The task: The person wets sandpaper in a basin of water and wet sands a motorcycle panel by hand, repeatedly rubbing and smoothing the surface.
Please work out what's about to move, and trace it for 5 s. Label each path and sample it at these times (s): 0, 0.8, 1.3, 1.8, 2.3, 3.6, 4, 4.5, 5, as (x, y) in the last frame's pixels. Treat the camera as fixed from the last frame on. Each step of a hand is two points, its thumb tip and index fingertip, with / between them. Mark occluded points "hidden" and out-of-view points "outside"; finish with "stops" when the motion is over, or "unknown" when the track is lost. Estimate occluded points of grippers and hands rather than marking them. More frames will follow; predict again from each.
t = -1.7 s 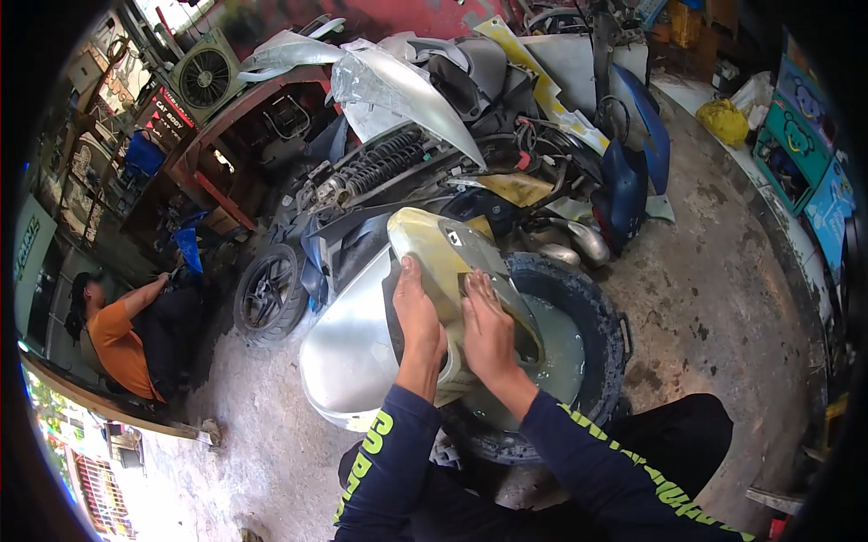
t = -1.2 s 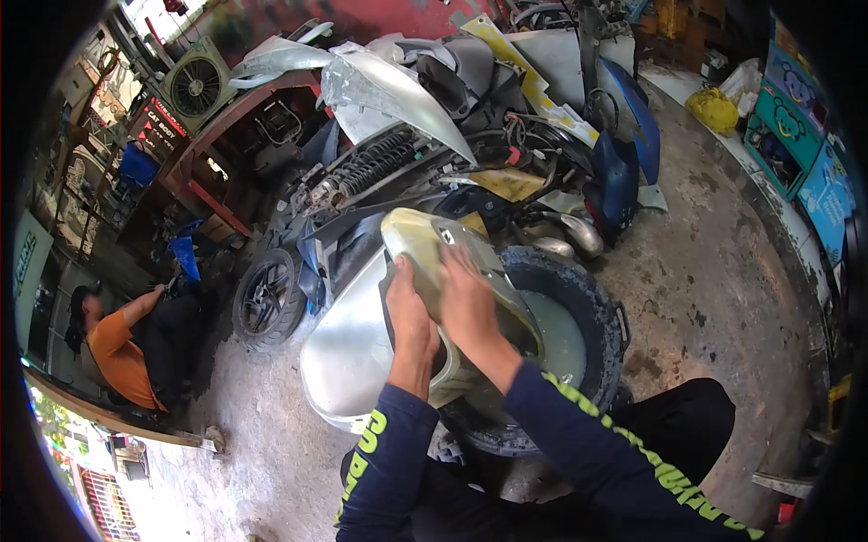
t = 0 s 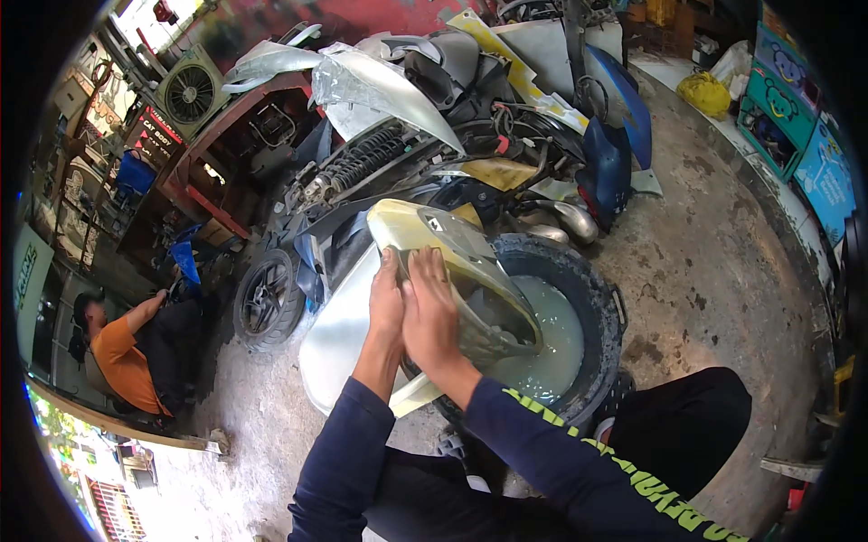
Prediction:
dark sandpaper piece: (418, 262) (440, 284) (454, 301) (553, 323) (467, 315) (456, 290) (424, 266) (449, 281) (450, 295)
left hand: (387, 248)/(414, 244) (385, 254)/(411, 245) (386, 253)/(413, 245) (393, 249)/(419, 246) (408, 268)/(430, 257) (402, 265)/(430, 250) (396, 266)/(426, 252) stops
right hand: (424, 296)/(429, 265) (436, 303)/(432, 280) (460, 311)/(452, 294) (554, 318)/(556, 319) (463, 326)/(472, 303) (451, 303)/(452, 275) (434, 292)/(430, 258) (446, 294)/(440, 270) (445, 301)/(441, 275)

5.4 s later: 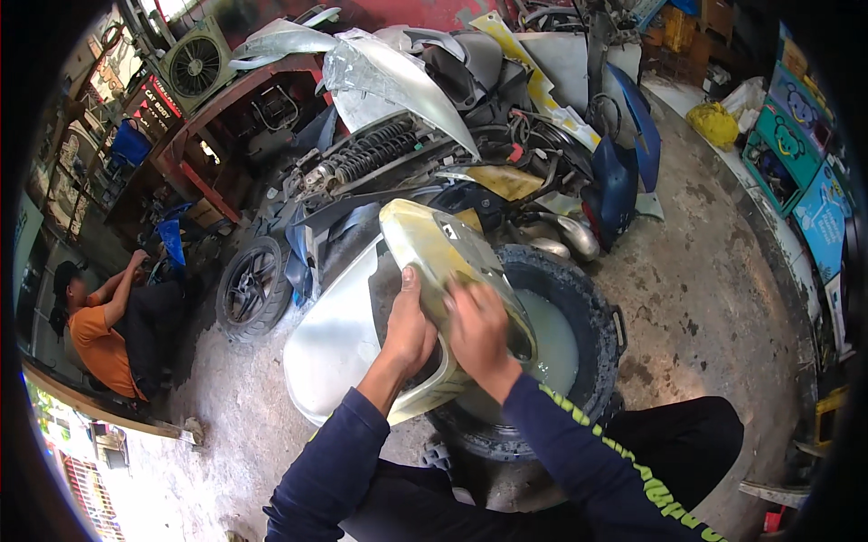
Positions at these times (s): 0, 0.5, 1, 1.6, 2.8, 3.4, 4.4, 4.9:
dark sandpaper piece: (454, 286) (460, 306) (430, 251) (433, 251) (454, 299) (462, 303) (427, 263) (465, 309)
right hand: (451, 302)/(449, 272) (455, 313)/(454, 285) (438, 275)/(435, 246) (448, 279)/(443, 256) (459, 320)/(459, 288) (461, 326)/(464, 295) (440, 293)/(439, 260) (464, 313)/(457, 292)

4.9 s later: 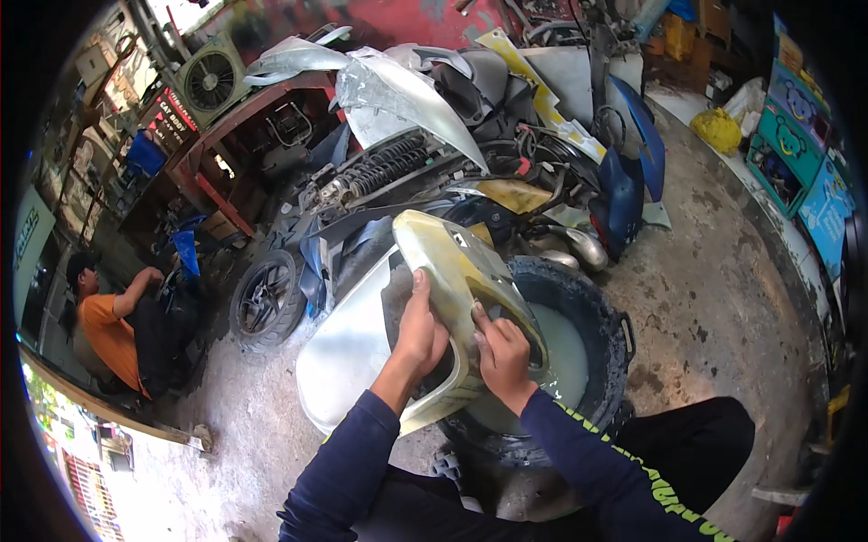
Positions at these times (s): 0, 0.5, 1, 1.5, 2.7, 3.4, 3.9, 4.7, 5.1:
silver and yellow motorcycle panel: (437, 301) (442, 310) (445, 318) (435, 320) (448, 332) (443, 319) (447, 322) stops
dark sandpaper piece: (479, 314) (529, 327) (566, 370) (568, 329) (416, 227) (480, 197) (560, 362) (535, 330) (418, 212)
left hand: (418, 264)/(448, 259) (438, 282)/(449, 283) (464, 333)/(441, 266) (472, 350)/(473, 299) (480, 344)/(483, 294) (446, 243)/(429, 213) (515, 384)/(521, 356) (522, 352)/(517, 330) (440, 239)/(421, 211)
right hand: (478, 319)/(471, 298) (527, 338)/(529, 317) (564, 363)/(566, 362) (559, 325)/(551, 318) (432, 218)/(408, 212) (489, 192)/(479, 187) (566, 353)/(558, 347) (536, 323)/(526, 323) (416, 209)/(405, 203)

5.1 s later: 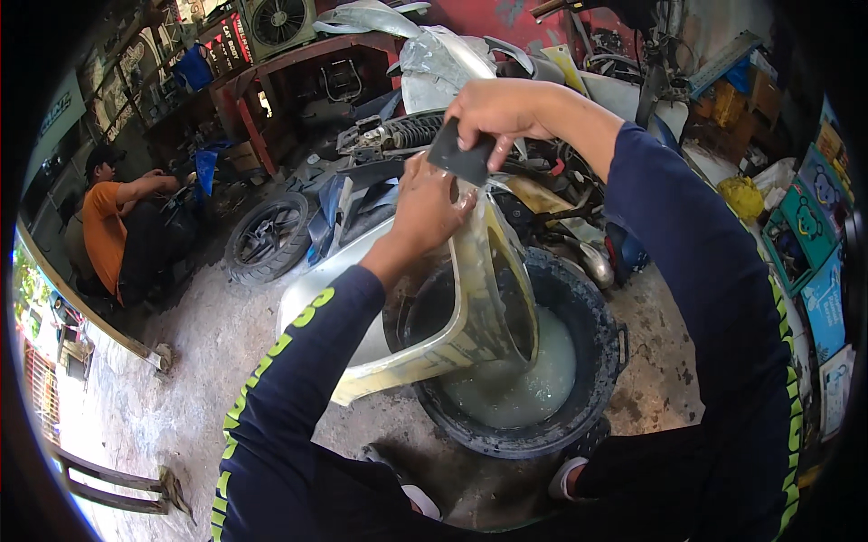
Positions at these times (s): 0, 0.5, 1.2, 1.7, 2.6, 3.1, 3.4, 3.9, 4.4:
silver and yellow motorcycle panel: (454, 278) (447, 279) (447, 278) (458, 281) (455, 280) (449, 271) (443, 265) stops
dark sandpaper piece: (461, 152) (432, 133) (457, 151) (451, 161) (456, 164) (470, 205) (473, 218) (464, 231) (456, 233)
left hand: (468, 192)/(458, 162) (489, 220)/(482, 186) (469, 290)/(473, 223) (462, 287)/(458, 216) (464, 274)/(456, 203) (448, 245)/(433, 220) (438, 216)/(454, 209) (449, 174)/(464, 197) (449, 175)/(462, 204)
right hand: (462, 146)/(450, 144) (441, 124)/(431, 118) (467, 147)/(453, 144) (459, 156)/(448, 150) (466, 161)/(456, 156) (483, 231)/(465, 210) (481, 237)/(461, 208) (463, 251)/(457, 216) (470, 243)/(458, 214)

